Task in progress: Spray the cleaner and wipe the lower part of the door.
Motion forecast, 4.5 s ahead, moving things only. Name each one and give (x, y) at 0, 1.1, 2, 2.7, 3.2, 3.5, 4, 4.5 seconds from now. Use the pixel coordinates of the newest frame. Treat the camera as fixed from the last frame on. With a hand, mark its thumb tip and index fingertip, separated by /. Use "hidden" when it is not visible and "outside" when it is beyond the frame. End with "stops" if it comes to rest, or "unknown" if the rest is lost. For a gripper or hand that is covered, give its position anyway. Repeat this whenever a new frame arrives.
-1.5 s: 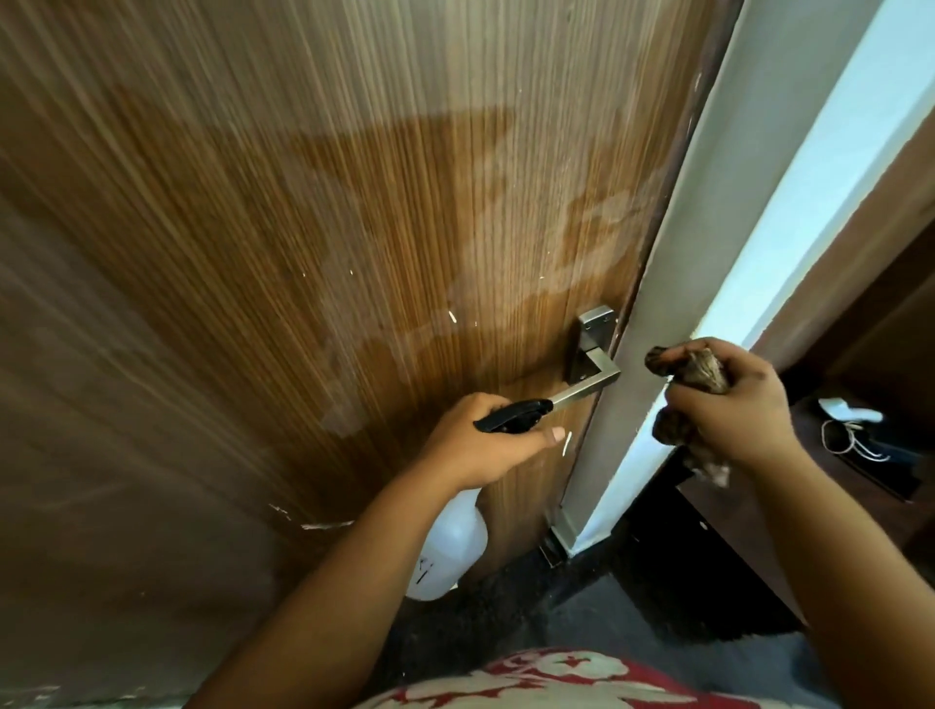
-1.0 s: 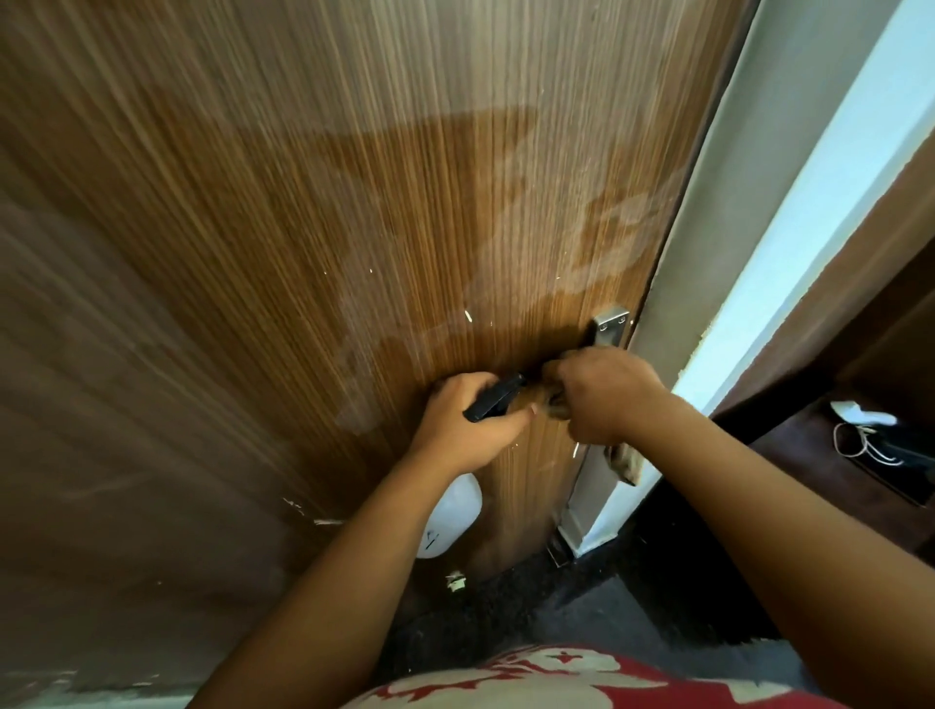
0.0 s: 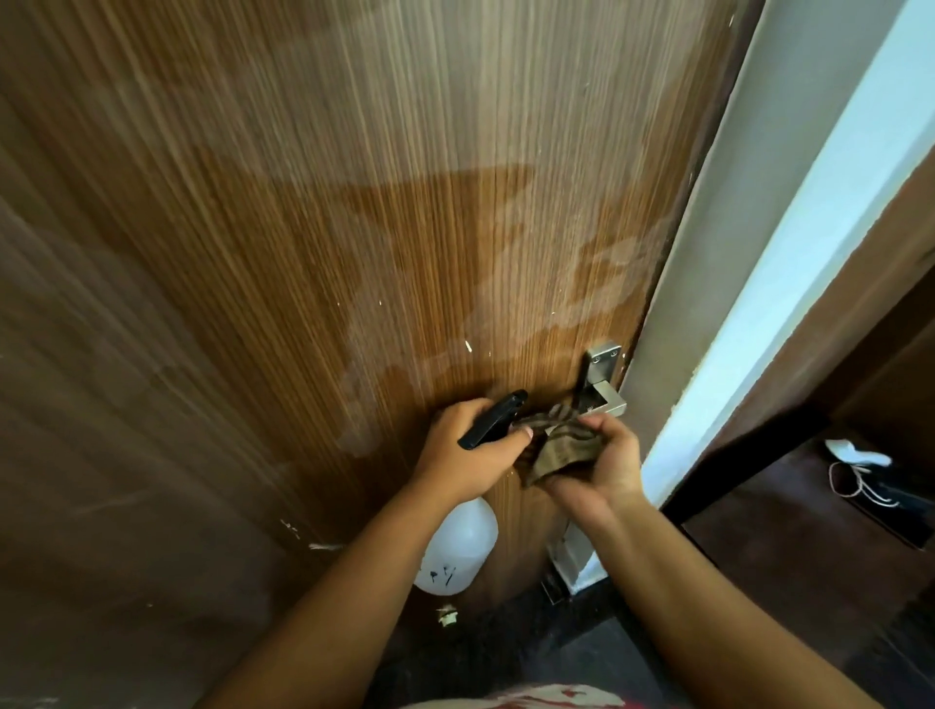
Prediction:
white spray bottle with black trigger: (462, 519) (497, 497) (520, 525) (519, 530) (519, 534) (496, 543) (332, 685) outside
brown checked cloth: (561, 443) (618, 360) (628, 398) (580, 480) (583, 377) (564, 393) (397, 499) outside
left hand: (530, 427)/(514, 440) (559, 401)/(543, 410) (569, 428)/(557, 437) (559, 426)/(555, 429) (557, 436)/(555, 433) (529, 439)/(522, 445) (332, 552)/(324, 564) outside
right hand: (573, 420)/(545, 406) (587, 385)/(607, 339) (631, 409)/(618, 386) (603, 475)/(576, 452) (561, 431)/(580, 363) (562, 397)/(564, 370) (412, 469)/(390, 452) outside

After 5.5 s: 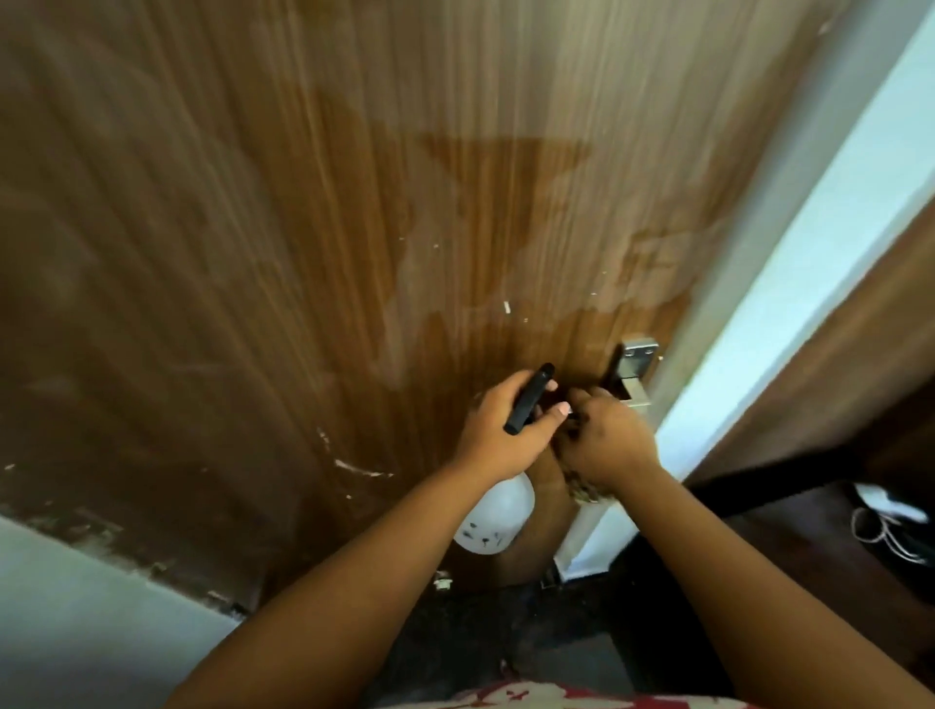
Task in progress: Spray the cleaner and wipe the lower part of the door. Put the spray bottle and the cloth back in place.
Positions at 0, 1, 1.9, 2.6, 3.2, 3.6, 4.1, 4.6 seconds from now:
white spray bottle with black trigger: (500, 490) (504, 464) (227, 701) hidden hidden hidden hidden hidden
brown checked cloth: (584, 475) (583, 462) (322, 545) outside hidden hidden hidden hidden
left hand: (565, 404)/(556, 391) (546, 379)/(541, 364) (180, 575)/(189, 600) unknown
right hand: (555, 424)/(561, 412) (546, 398)/(548, 398) (280, 547)/(293, 520) outside unknown

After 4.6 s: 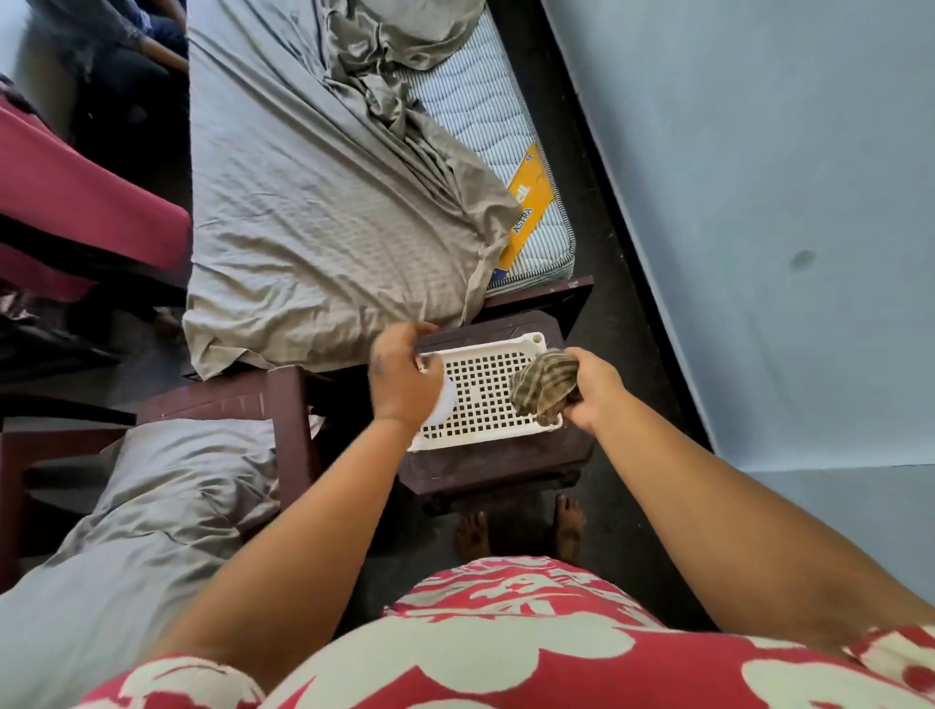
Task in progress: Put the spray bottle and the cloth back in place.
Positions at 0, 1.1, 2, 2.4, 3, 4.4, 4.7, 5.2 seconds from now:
brown checked cloth: (544, 384) (523, 403) (551, 346) (574, 347) (550, 365) (527, 381) (562, 412) (512, 416)
left hand: (427, 358)/(432, 335) (520, 352)/(527, 365) (488, 335)/(516, 331) (493, 363)/(496, 352) (483, 308)/(483, 325) (520, 393)/(494, 390) (537, 414)/(535, 347) (479, 442)/(467, 423)
right hand: (555, 353)/(544, 360) (516, 387)/(519, 373) (599, 294)/(591, 314) (648, 270)/(633, 302) (688, 270)/(676, 290) (555, 344)/(552, 360) (520, 386)/(521, 384) (564, 409)/(553, 406)

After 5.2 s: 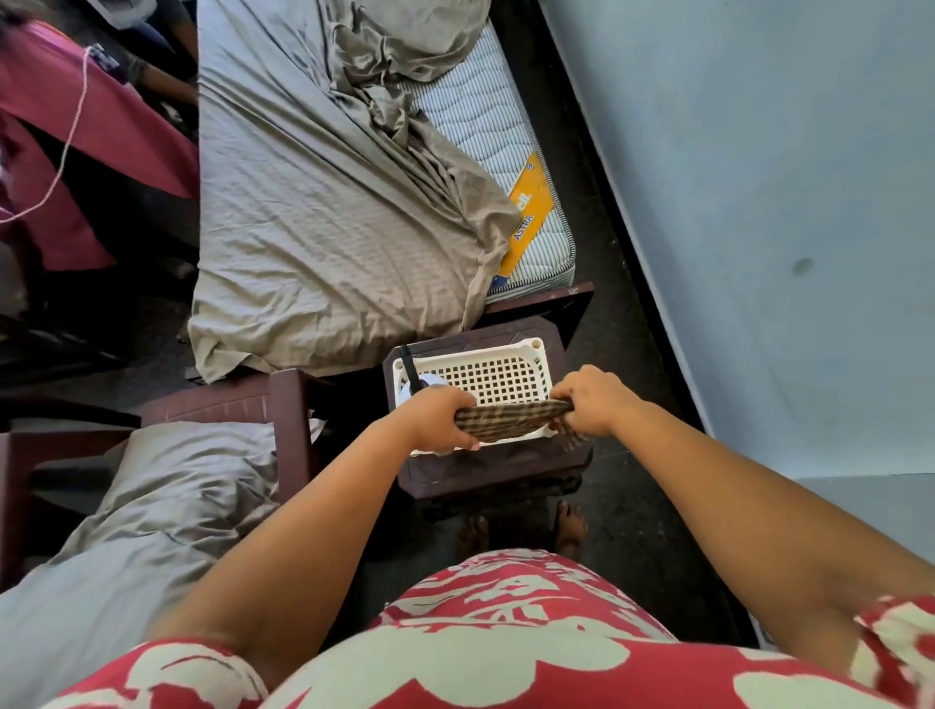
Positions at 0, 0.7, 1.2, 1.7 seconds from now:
left hand: (477, 445)/(464, 426) (435, 437)/(432, 442) (463, 434)/(453, 444) (475, 462)/(456, 431)
right hand: (562, 413)/(551, 410) (544, 402)/(542, 393) (538, 397)/(526, 380) (441, 423)/(439, 363)

